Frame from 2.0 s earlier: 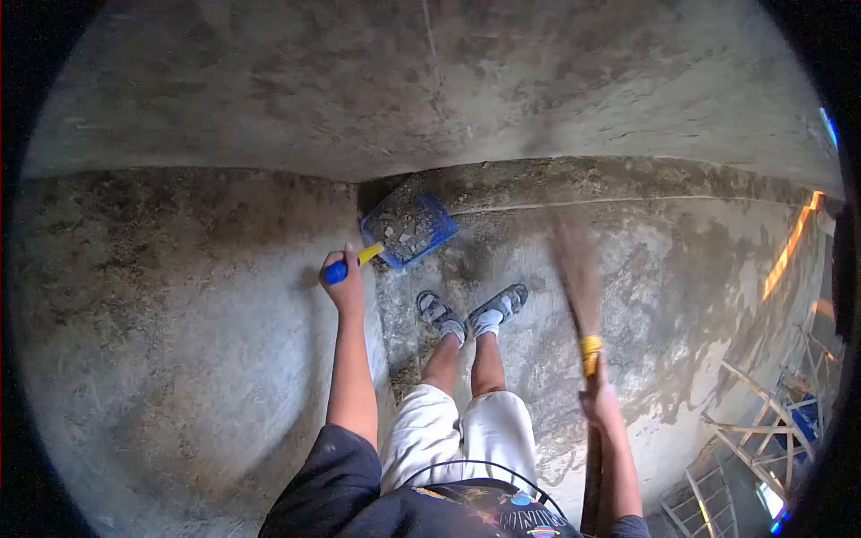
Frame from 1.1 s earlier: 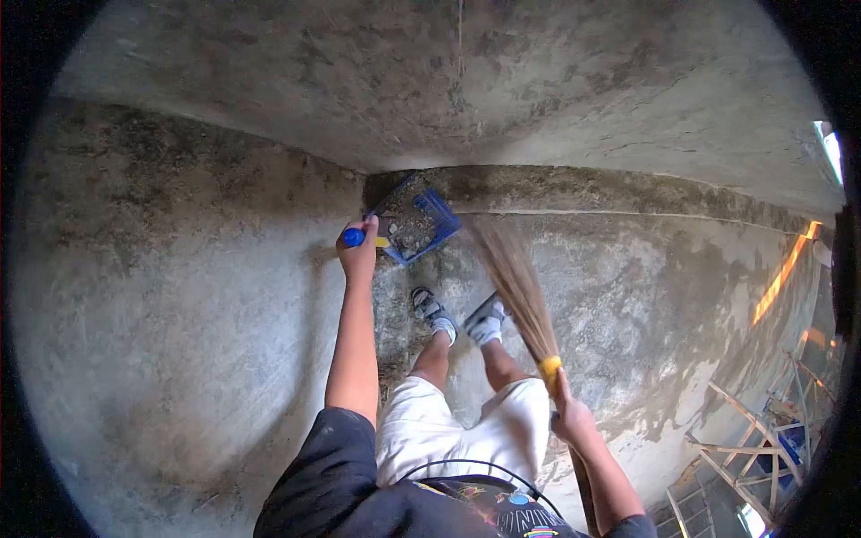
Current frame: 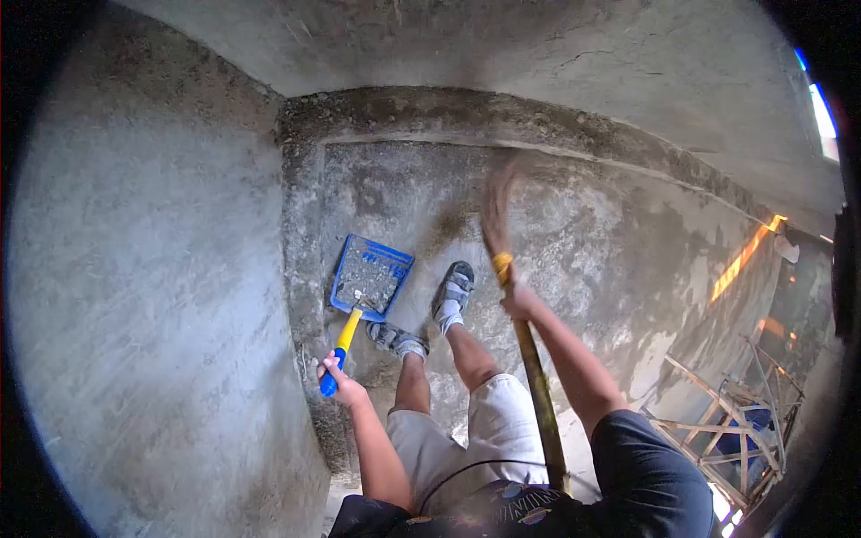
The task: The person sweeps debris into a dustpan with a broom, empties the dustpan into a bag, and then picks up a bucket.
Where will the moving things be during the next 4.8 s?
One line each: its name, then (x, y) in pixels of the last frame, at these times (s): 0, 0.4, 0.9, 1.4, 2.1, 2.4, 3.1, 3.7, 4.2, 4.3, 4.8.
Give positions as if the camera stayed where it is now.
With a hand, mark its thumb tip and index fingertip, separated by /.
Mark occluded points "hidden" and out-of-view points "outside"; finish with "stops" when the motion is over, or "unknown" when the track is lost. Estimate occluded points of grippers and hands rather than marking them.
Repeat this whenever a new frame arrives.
stick broom with yellow bamboo handle: (506, 274) (556, 344) (494, 296) (581, 386) (601, 349) (588, 368) (602, 422) (569, 502) (531, 494) (534, 502) (574, 491)
left hand: (324, 361)/(330, 359) (350, 378)/(333, 370) (354, 395)/(340, 387) (341, 404)/(336, 403) (455, 430)/(421, 406) (598, 501)/(622, 481) (595, 487)/(596, 487) outside outside outside (553, 530)/(555, 526)
right hand: (504, 300)/(515, 263) (562, 376)/(568, 333) (493, 320)/(504, 289) (573, 420)/(583, 397) (595, 356)/(586, 362) (578, 387)/(580, 379) (580, 391)/(578, 387) (541, 474)/(554, 462) (503, 475)/(503, 464) (502, 486)/(510, 464) (555, 473)/(556, 467)

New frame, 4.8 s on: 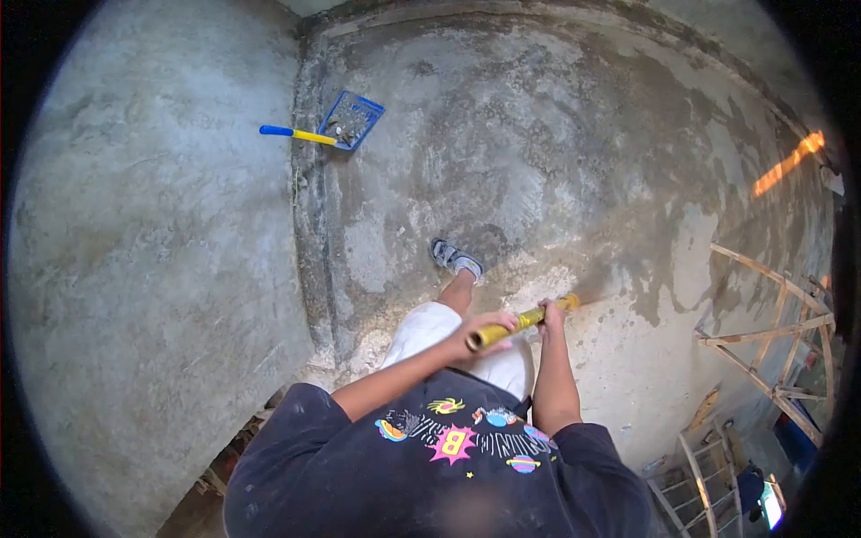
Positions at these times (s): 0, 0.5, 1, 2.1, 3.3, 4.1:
stick broom with yellow bamboo handle: (560, 307) (516, 304) (574, 388) (542, 395) (590, 381) (591, 334)
left hand: (506, 346)/(508, 332) (431, 403)/(434, 395) (569, 441)/(573, 435) (525, 423)/(519, 418) (603, 374)/(587, 387) (613, 320)/(594, 320)
right hand: (538, 299)/(544, 297) (469, 285)/(482, 280) (570, 364)/(572, 366) (608, 396)/(585, 384) (641, 396)/(623, 385) (636, 371)/(624, 354)

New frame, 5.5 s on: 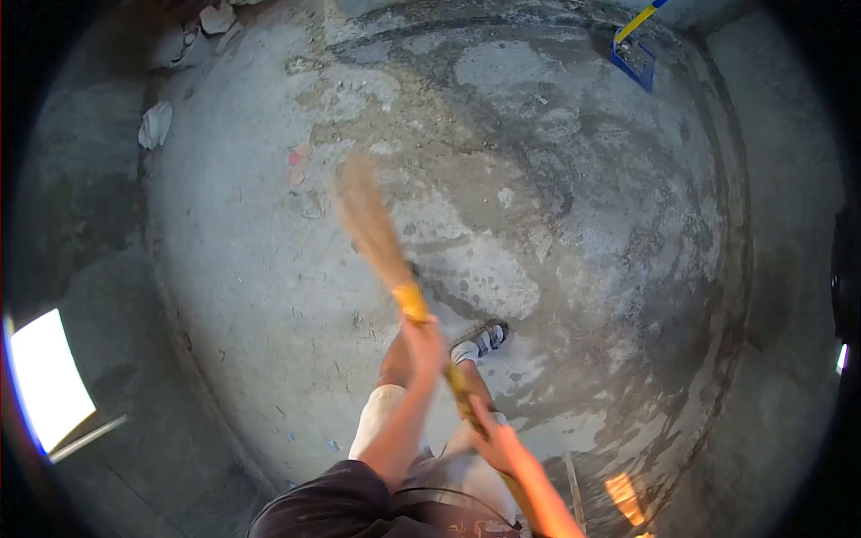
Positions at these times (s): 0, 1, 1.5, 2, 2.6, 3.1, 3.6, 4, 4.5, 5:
stick broom with yellow bamboo handle: (416, 309) (399, 195) (537, 215) (570, 226) (391, 122) (564, 195) (369, 110) (551, 208) (547, 161) (428, 92)
left hand: (431, 320)/(410, 313) (417, 213)/(398, 204) (541, 234)/(521, 216) (586, 241)/(557, 228) (303, 305)/(280, 303) (281, 329)/(266, 322) (290, 349)/(275, 344) (306, 361)/(289, 358) (291, 344)/(277, 344) (278, 364)/(279, 360)
right hand: (475, 435)/(479, 399) (453, 302)/(461, 263) (556, 304)/(566, 280) (611, 339)/(619, 307) (413, 171)/(416, 154) (570, 304)/(596, 273) (392, 159)/(391, 139) (561, 285)/(572, 254) (590, 266)/(589, 222) (453, 128)/(453, 114)

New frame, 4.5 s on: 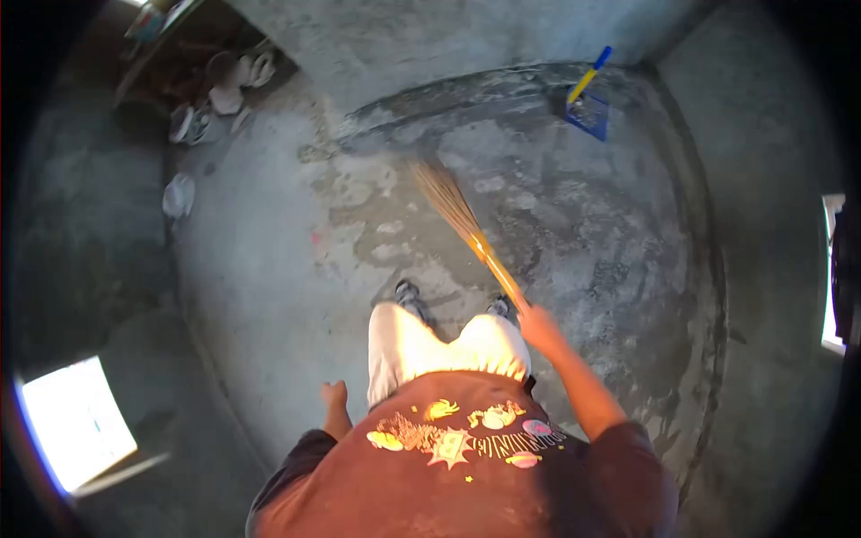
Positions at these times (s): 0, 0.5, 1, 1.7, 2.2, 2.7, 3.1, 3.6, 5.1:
stick broom with yellow bamboo handle: (490, 258) (416, 209) (478, 200) (568, 230) (527, 139) (585, 254) (532, 153) (544, 204) (564, 169)
left hand: (338, 381)/(326, 383) (331, 395)/(330, 393) (290, 264)/(288, 273) (303, 273)/(303, 283) (343, 208)/(339, 218) (318, 223)/(313, 235) (353, 215)/(346, 227) (313, 238)/(311, 247) (368, 164)/(366, 174)
right hand: (520, 318)/(518, 292) (434, 236)/(433, 224) (492, 262)/(503, 239) (577, 262)/(580, 262) (561, 192)/(553, 175) (595, 294)/(598, 287) (569, 205)/(565, 189) (565, 239)/(566, 236) (594, 217)/(594, 205)

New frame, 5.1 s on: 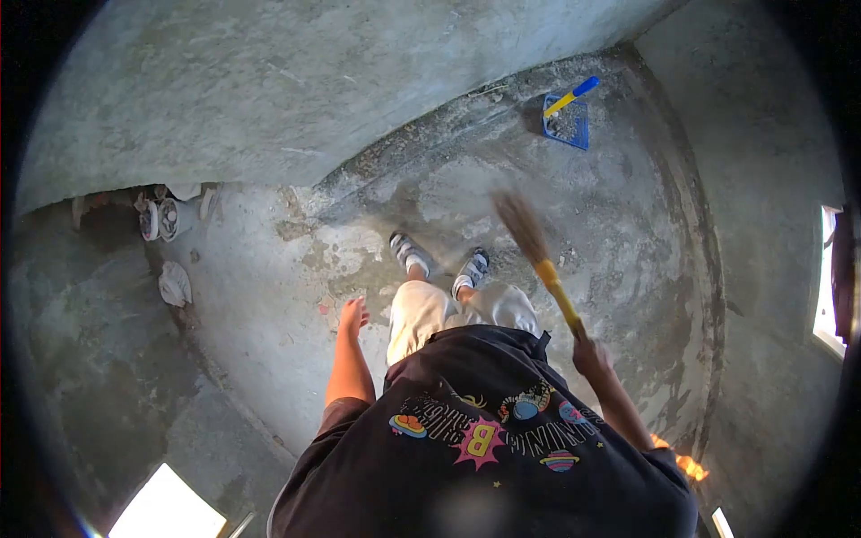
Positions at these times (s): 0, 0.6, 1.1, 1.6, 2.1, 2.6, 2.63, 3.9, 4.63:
stick broom with yellow bamboo handle: (553, 285) (562, 278) (588, 299) (564, 306) (545, 364) (536, 366) (546, 366) (622, 381) (493, 420)
left hand: (362, 297)/(362, 300) (325, 297)/(327, 302) (350, 317)/(352, 322) (337, 359)/(340, 360) (369, 406)/(372, 405) (410, 488)/(415, 486) (418, 487)/(420, 484) (468, 489)/(472, 489) (436, 504)/(438, 502)
right hand: (580, 342)/(581, 322) (566, 318)/(570, 307) (597, 354)/(597, 346) (573, 341)/(573, 330) (565, 406)/(569, 387) (555, 387)/(552, 374) (566, 387)/(564, 374) (645, 400)/(644, 386) (517, 427)/(517, 423)

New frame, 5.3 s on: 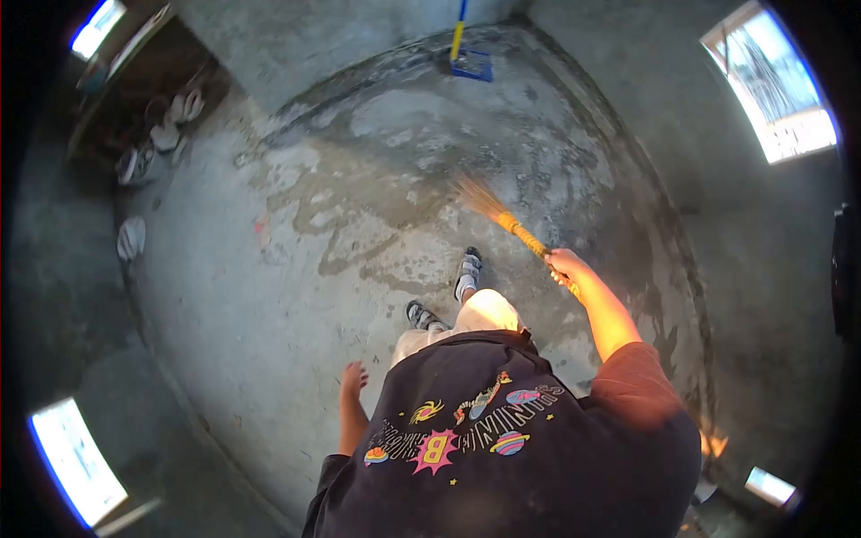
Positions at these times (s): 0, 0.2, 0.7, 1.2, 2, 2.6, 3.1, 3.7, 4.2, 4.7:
stick broom with yellow bamboo handle: (518, 230) (539, 257) (638, 276) (585, 183) (552, 172) (580, 159) (515, 136) (612, 157) (584, 127) (620, 133)
left hand: (360, 359)/(361, 362) (431, 296)/(429, 285) (607, 308)/(636, 289) (588, 214)/(590, 205) (555, 150)/(546, 152) (529, 121)/(530, 126) (516, 115)/(507, 116) (569, 151)/(566, 147) (592, 97)/(578, 100) (594, 93)/(591, 100)
right hand: (550, 259)/(550, 262) (560, 293)/(556, 302) (604, 287)/(601, 290) (545, 195)/(545, 197) (513, 195)/(515, 199) (554, 184)/(563, 188) (479, 164)/(489, 169) (591, 175)/(600, 180) (555, 139)/(562, 149) (601, 132)/(612, 148)

